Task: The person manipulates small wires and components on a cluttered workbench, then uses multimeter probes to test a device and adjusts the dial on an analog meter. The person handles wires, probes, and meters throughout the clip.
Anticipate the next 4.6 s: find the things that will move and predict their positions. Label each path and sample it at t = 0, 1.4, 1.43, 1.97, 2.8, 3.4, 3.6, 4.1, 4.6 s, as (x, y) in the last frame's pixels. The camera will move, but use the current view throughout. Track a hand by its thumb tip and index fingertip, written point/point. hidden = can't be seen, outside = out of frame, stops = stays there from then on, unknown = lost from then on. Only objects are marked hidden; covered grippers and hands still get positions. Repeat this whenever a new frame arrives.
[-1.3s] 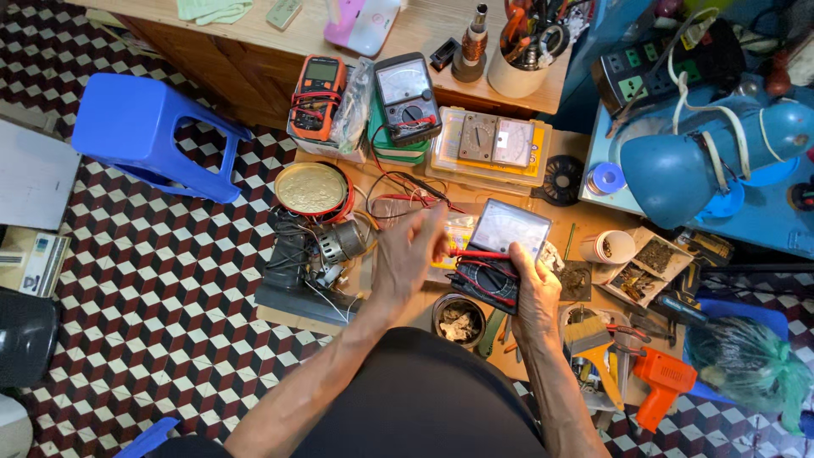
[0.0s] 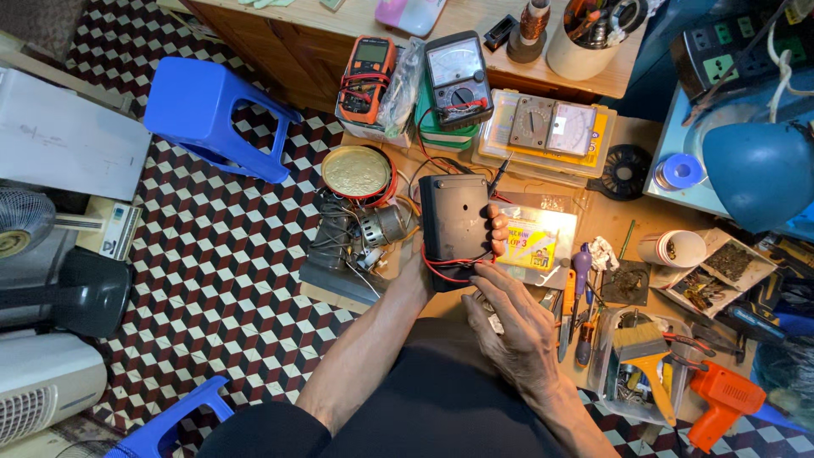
black analog multimeter wrapped in red and black leads: (455, 232) (459, 235) (459, 235) (464, 241) (505, 241) (461, 187) (459, 129) (464, 90) (450, 89)
left hand: (465, 196)/(487, 214) (476, 207)/(492, 217) (476, 208)/(492, 218) (470, 200)/(494, 215) (474, 227)/(482, 222) (433, 181)/(446, 189) (430, 129)/(442, 133) (445, 85)/(444, 101) (432, 99)/(419, 105)
right hand: (469, 300)/(477, 277) (479, 313)/(480, 284) (479, 313)/(480, 284) (492, 301)/(495, 277) (526, 260)/(539, 242) (498, 243)/(515, 226) (532, 287)/(543, 277) (530, 239)/(534, 234) (466, 131)/(478, 119)

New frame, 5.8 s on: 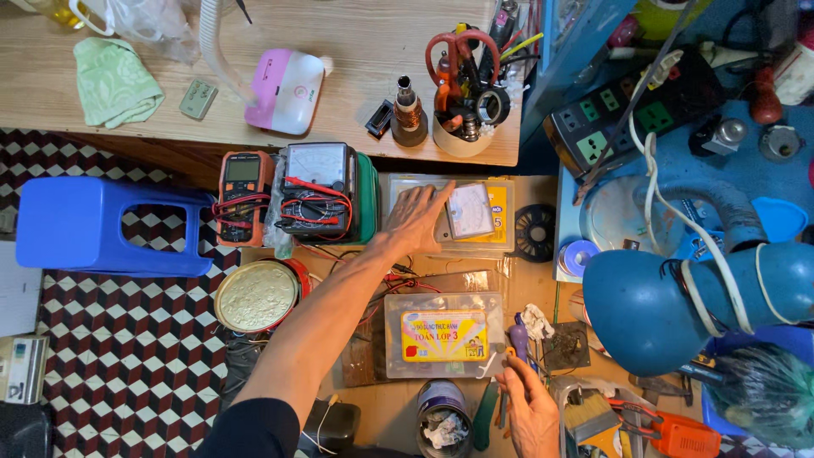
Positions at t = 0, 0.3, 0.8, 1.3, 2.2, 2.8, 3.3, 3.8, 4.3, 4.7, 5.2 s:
gray-brown analog multimeter without leads: (453, 214) (432, 207) (413, 208) (417, 209) (426, 207) (433, 211) (433, 211) (433, 211) (441, 211) stops
left hand: (434, 251)/(448, 181) (444, 245)/(407, 188) (448, 234)/(387, 206) (458, 265)/(429, 225) (475, 269)/(449, 218) (436, 288)/(412, 247) (413, 334)/(389, 295) (418, 335)/(397, 297) (436, 298)/(415, 256) (436, 275)/(425, 231) (430, 276)/(424, 231)
right hand: (511, 375)/(511, 363) (511, 353)/(511, 339) (501, 356)/(500, 345) (499, 355)/(499, 343) (459, 345)/(464, 334) (460, 302)/(469, 288) (460, 199)/(452, 168) (454, 205)/(461, 191) (452, 226)/(450, 245) (451, 229)/(451, 249) (452, 231)/(455, 251)

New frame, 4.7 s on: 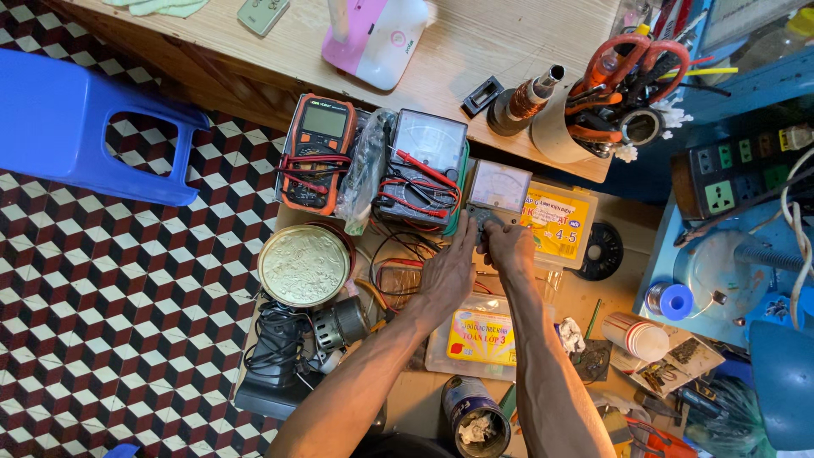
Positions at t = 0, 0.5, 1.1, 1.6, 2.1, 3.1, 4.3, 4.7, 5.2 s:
gray-brown analog multimeter without leads: (495, 204) (495, 204) (494, 204) (494, 205) (494, 205) (489, 204) (474, 209) (490, 255) (551, 314)
left hand: (469, 266)/(468, 219) (461, 265)/(468, 218) (455, 266)/(467, 217) (455, 264)/(468, 218) (453, 265)/(466, 219) (446, 265)/(464, 217) (472, 236)/(467, 224) (482, 279)/(479, 266) (529, 342)/(537, 330)
right hand: (488, 220)/(483, 240) (487, 222)/(485, 243) (482, 223)/(486, 238) (482, 223)/(487, 241) (484, 227)/(489, 235) (480, 233)/(489, 231) (490, 247)/(479, 247) (520, 265)/(487, 253) (577, 324)/(548, 298)

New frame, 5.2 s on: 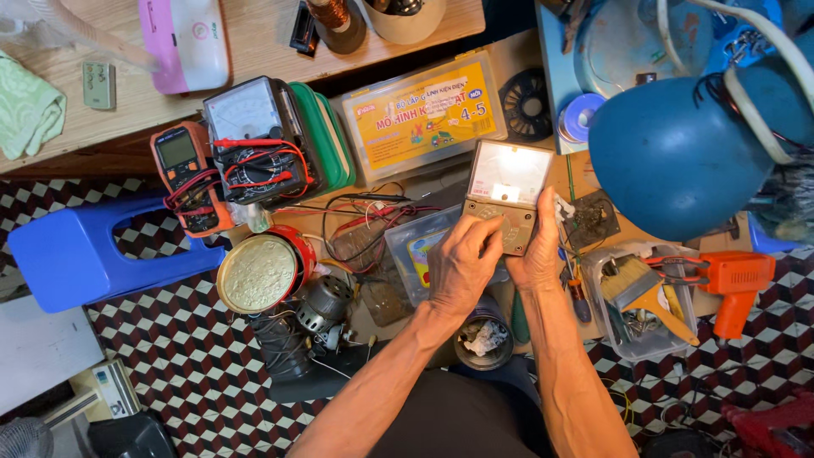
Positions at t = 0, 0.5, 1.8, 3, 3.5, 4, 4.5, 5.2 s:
gray-brown analog multimeter without leads: (504, 197) (514, 210) (547, 222) (528, 218) (529, 215) (529, 217) (534, 221) (531, 230)
left hand: (498, 235)/(499, 219) (510, 246)/(508, 234) (529, 236)/(521, 234) (450, 244)/(446, 230) (463, 251)/(458, 239) (464, 251)/(457, 240) (468, 254)/(463, 241) (471, 258)/(466, 244)
right hand: (554, 190)/(518, 179) (565, 202)/(528, 188) (564, 226)/(540, 205) (553, 222)/(543, 187) (554, 217)/(541, 186) (555, 220)/(541, 187) (558, 224)/(545, 192) (559, 233)/(541, 211)

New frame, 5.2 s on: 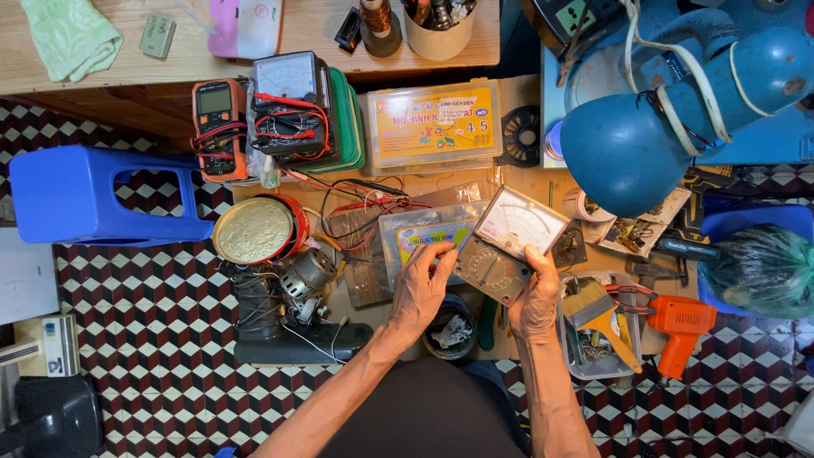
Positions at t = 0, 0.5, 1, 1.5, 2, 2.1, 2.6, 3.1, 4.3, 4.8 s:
gray-brown analog multimeter without leads: (510, 244) (502, 247) (447, 246) stops
left hand: (453, 258)/(450, 247) (459, 260)/(454, 252) (436, 269)/(440, 269) (414, 269)/(404, 257) (421, 285)/(409, 262) (419, 283)/(408, 263) (418, 278)/(416, 249) (426, 270)/(415, 236) (426, 277)/(415, 242) (426, 278)/(415, 242)
right hand: (534, 250)/(522, 231) (525, 251)/(513, 235) (469, 251)/(477, 232) (478, 266)/(489, 242) (488, 271)/(495, 249) (488, 271)/(495, 248) (467, 270)/(477, 236) (461, 275)/(479, 235) (474, 268)/(486, 230) (473, 269)/(485, 231)

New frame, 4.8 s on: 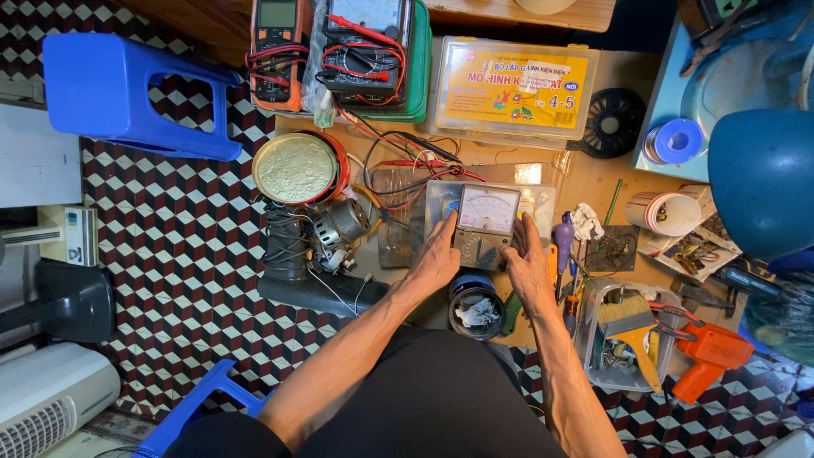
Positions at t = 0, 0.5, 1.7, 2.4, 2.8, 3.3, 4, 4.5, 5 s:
right hand: (505, 250)/(526, 214) (506, 250)/(528, 215) (507, 250)/(527, 215) (506, 247)/(533, 211) (510, 250)/(531, 214) (513, 245)/(532, 216) (569, 255)/(578, 239) (515, 296)/(527, 298) (536, 274)/(554, 262)

